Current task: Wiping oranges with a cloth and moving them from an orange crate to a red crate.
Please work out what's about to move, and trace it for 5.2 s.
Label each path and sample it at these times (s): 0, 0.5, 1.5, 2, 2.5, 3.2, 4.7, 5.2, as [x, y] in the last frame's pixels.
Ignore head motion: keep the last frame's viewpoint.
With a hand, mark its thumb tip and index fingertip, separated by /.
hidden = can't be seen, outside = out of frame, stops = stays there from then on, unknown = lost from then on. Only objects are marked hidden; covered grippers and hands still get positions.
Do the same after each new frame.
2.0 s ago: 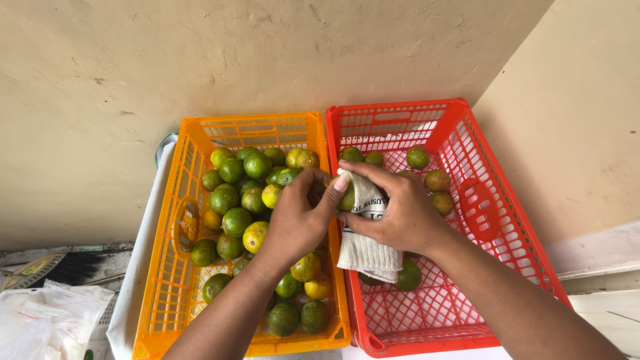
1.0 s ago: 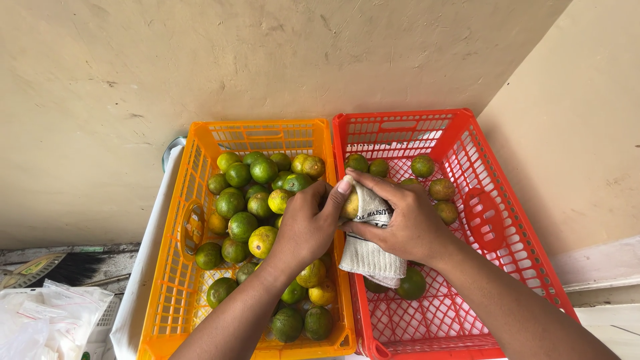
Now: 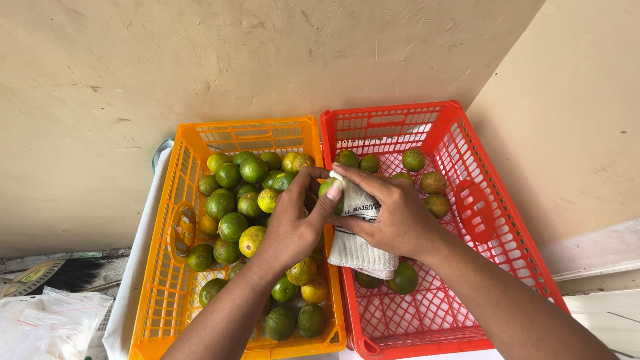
white cloth with black lettering: [361, 230] [362, 234] [363, 230] [359, 229] [362, 224] [362, 217] [372, 201] [394, 190]
green-yellow orange: [331, 192] [334, 205] [336, 205] [336, 205] [336, 196] [330, 184] [325, 174] [285, 188]
left hand: [335, 187]/[335, 180] [327, 176]/[327, 223] [331, 184]/[333, 192] [336, 184]/[327, 201] [334, 182]/[340, 184] [338, 195]/[320, 166] [317, 181]/[317, 152] [309, 185]/[296, 155]
right hand: [338, 218]/[334, 165] [335, 222]/[326, 175] [336, 220]/[329, 171] [335, 218]/[331, 170] [341, 216]/[335, 170] [342, 214]/[331, 158] [375, 177]/[356, 163] [369, 167]/[386, 144]

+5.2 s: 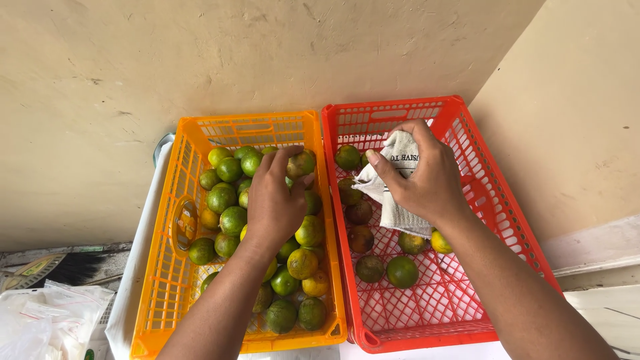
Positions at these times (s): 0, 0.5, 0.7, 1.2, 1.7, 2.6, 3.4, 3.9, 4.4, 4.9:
white cloth with black lettering: [396, 182] [379, 160] [377, 163] [384, 153] [433, 127] [356, 168] [380, 193] [369, 214] [353, 198] [345, 191]
mottled green orange: [349, 191] [349, 191] [349, 191] [349, 191] [349, 191] [349, 195] [353, 161] [333, 175] [312, 165] [312, 157]
left hand: [311, 177]/[298, 147] [306, 187]/[295, 164] [294, 186]/[274, 169] [270, 171]/[243, 155] [274, 196]/[273, 193] [313, 196]/[291, 184] [343, 191]/[330, 150] [350, 193]/[332, 154] [333, 184]/[316, 145] [324, 167]/[314, 144]
right hand: [372, 159]/[389, 136] [395, 165]/[378, 129] [394, 169]/[375, 135] [402, 162]/[404, 115] [458, 123]/[445, 102] [352, 201]/[344, 174] [352, 176]/[366, 137] [346, 177]/[339, 157] [353, 179]/[337, 158] [352, 182]/[332, 154]

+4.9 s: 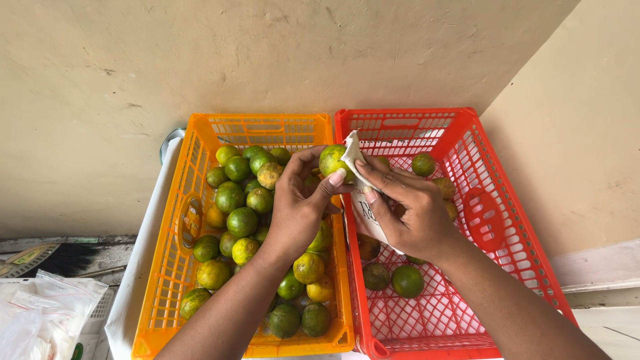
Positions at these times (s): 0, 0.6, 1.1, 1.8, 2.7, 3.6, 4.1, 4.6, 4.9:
white cloth with black lettering: [363, 198] [363, 202] [372, 210] [371, 219] [367, 219] [366, 212] [368, 215] [364, 219] [375, 221]
mottled green orange: [337, 163] [338, 167] [353, 176] [355, 176] [349, 178] [349, 171] [351, 176] [353, 179] [358, 175]
left hand: [341, 173]/[330, 149] [331, 173]/[332, 147] [353, 194]/[348, 149] [356, 190]/[351, 155] [346, 184]/[346, 165] [334, 176]/[345, 165] [335, 178]/[344, 164] [338, 178]/[349, 179] [360, 190]/[352, 157]
right hand: [371, 190]/[353, 161] [370, 199]/[352, 160] [378, 187]/[360, 152] [375, 186]/[370, 159] [368, 196]/[358, 164] [371, 193]/[360, 164] [369, 191]/[361, 162] [368, 195]/[361, 159] [381, 181]/[366, 147]

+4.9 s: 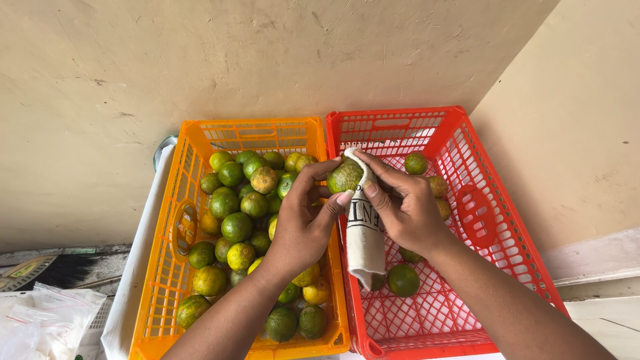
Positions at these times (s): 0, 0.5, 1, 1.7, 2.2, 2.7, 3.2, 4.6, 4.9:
white cloth with black lettering: [364, 222] [354, 219] [356, 213] [361, 218] [367, 228] [368, 227] [362, 224] [375, 230] [369, 228]
left hand: [350, 191]/[340, 159] [330, 180]/[326, 154] [325, 179]/[333, 167] [348, 191]/[341, 155] [346, 195]/[342, 162] [345, 194]/[342, 161] [350, 198]/[346, 159] [348, 200]/[348, 167] [345, 195]/[343, 165]
right hand: [368, 181]/[353, 148] [359, 196]/[344, 162] [354, 197]/[339, 170] [367, 185]/[357, 157] [365, 186]/[353, 158] [367, 190]/[353, 161] [364, 191]/[356, 156] [369, 188]/[355, 157] [365, 192]/[353, 160]

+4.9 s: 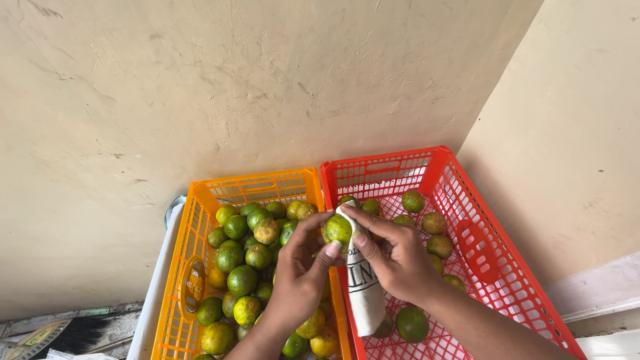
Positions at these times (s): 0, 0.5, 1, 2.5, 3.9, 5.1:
white cloth with black lettering: [363, 275] [356, 273] [359, 271] [360, 258] [354, 258] [359, 267]
mottled green orange: [338, 231] [337, 230] [339, 230] [334, 229] [327, 221] [336, 226]
left hand: [338, 244]/[334, 215] [335, 243]/[333, 220] [341, 245]/[334, 219] [339, 241]/[328, 203] [324, 229]/[323, 207] [338, 239]/[334, 206]

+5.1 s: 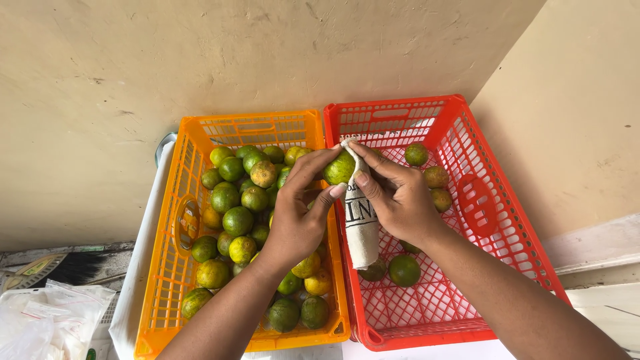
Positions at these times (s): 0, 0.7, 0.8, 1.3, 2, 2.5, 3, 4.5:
white cloth with black lettering: [360, 210] [358, 208] [355, 207] [361, 209] [356, 209] [359, 208] [356, 207] [385, 192]
mottled green orange: [339, 167] [337, 166] [335, 163] [339, 163] [333, 163] [335, 163] [330, 178] hidden
left hand: [340, 181]/[338, 145] [335, 178]/[327, 151] [331, 175]/[330, 149] [332, 175]/[327, 150] [326, 171]/[327, 146] [331, 174]/[329, 146] [318, 167]/[325, 159] [299, 196]/[293, 183]
right hand: [358, 174]/[349, 144] [359, 179]/[352, 149] [359, 181]/[353, 149] [362, 175]/[353, 142] [358, 183]/[352, 153] [360, 182]/[349, 152] [352, 191]/[332, 165] [388, 165]/[368, 154]

